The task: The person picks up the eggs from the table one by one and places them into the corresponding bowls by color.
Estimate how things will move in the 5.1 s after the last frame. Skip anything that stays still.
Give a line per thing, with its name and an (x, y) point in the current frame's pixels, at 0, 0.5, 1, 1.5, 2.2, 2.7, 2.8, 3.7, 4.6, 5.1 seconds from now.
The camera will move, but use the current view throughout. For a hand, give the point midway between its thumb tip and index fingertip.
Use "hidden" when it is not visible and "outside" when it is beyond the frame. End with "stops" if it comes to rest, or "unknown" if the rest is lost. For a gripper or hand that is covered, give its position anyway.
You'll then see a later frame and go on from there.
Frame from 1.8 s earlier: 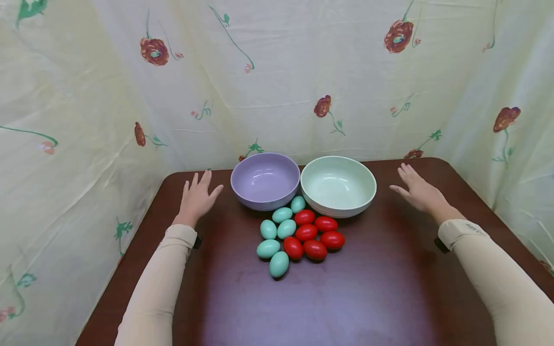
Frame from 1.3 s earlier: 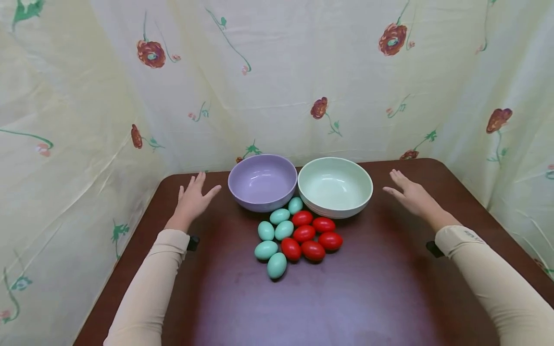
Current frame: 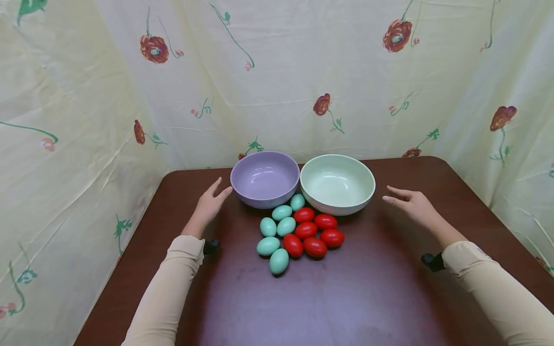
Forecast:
right hand: (386, 193) (385, 201) (375, 214) (371, 219) (358, 221) (349, 225) (348, 226) (339, 230) (334, 230) (334, 231)

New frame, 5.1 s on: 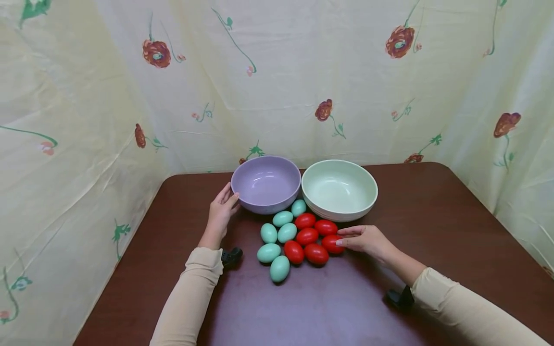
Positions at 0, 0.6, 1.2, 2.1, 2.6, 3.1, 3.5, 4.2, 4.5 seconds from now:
red egg: (333, 244) (333, 245) (334, 245) (331, 236) (322, 227) (308, 215) (295, 201) (281, 185) (276, 183)
right hand: (336, 238) (335, 241) (336, 241) (334, 232) (322, 223) (309, 211) (296, 198) (282, 180) (276, 179)

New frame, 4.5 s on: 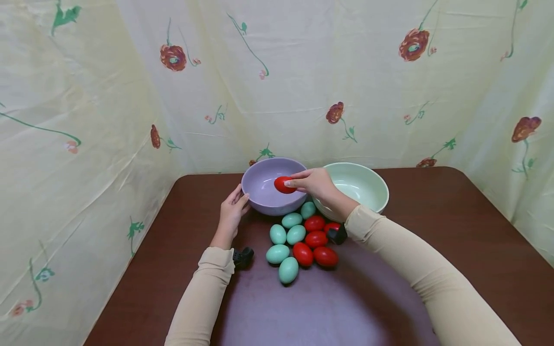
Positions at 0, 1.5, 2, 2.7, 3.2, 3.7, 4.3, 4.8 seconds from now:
red egg: (286, 185) (272, 186) (275, 185) (276, 193) (274, 194) (286, 189) stops
right hand: (286, 180) (267, 185) (267, 188) (267, 194) (268, 193) (263, 187) (293, 188) (305, 209)

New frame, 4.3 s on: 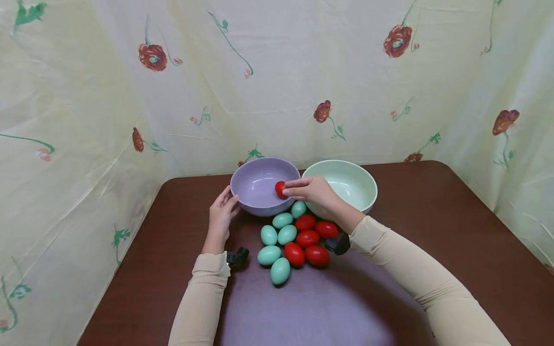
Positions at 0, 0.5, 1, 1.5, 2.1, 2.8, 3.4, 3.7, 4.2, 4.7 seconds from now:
right hand: (282, 189) (295, 209) (308, 217) (314, 225) (318, 235) (321, 243) (319, 250) (317, 251) (315, 252) (321, 245)

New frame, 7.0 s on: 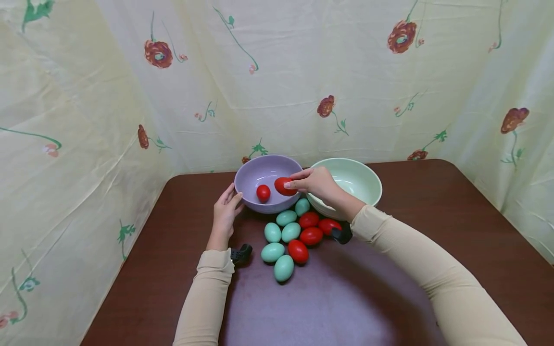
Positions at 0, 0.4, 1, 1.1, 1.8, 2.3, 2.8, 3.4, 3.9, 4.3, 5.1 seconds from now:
red egg: (286, 185) (276, 184) (260, 177) (259, 179) (258, 181) (259, 186) (258, 190) (260, 195) stops
right hand: (285, 181) (275, 179) (260, 173) (259, 175) (257, 178) (257, 182) (256, 188) (256, 194) (257, 196) (262, 187) (285, 198)

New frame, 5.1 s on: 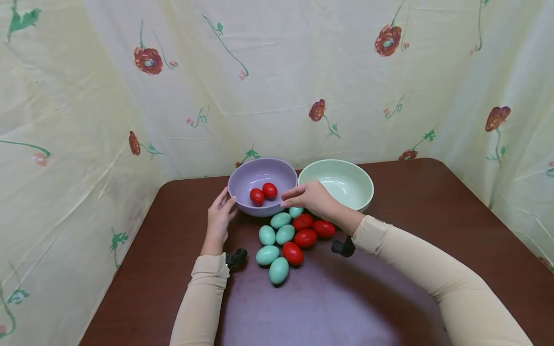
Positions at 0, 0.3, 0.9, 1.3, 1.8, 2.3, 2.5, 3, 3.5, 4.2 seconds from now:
red egg: (293, 254) (293, 254) (293, 254) (293, 254) (292, 253) (293, 254) (293, 254) (294, 255) (294, 249) (293, 234)
right hand: (279, 201) (286, 213) (290, 235) (290, 242) (287, 250) (288, 253) (288, 255) (288, 256) (289, 248) (288, 231)

